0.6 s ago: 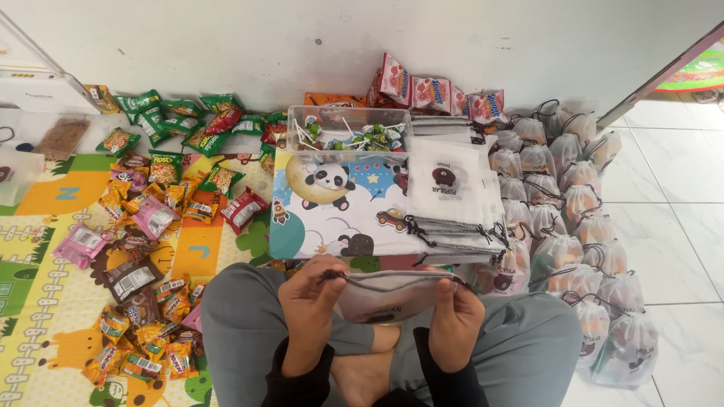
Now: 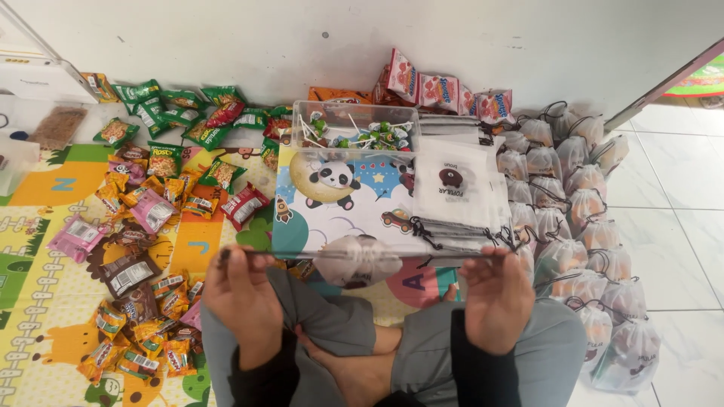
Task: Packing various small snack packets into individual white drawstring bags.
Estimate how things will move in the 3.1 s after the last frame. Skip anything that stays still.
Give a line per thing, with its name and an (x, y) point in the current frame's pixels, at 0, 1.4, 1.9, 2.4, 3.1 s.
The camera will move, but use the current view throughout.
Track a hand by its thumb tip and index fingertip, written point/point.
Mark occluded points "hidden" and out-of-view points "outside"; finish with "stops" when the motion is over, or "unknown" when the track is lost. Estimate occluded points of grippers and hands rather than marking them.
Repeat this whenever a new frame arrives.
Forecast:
filled white drawstring bag with bear print: (358, 261) (343, 207) (351, 218) (355, 227) (418, 268)
left hand: (239, 250)/(245, 249) (314, 244)/(323, 245) (323, 271)/(334, 263) (318, 268)/(325, 266) (388, 314)/(385, 311)
right hand: (509, 258)/(492, 251) (387, 226)/(383, 223) (393, 255)/(392, 252) (376, 263)/(373, 260) (452, 306)/(443, 279)

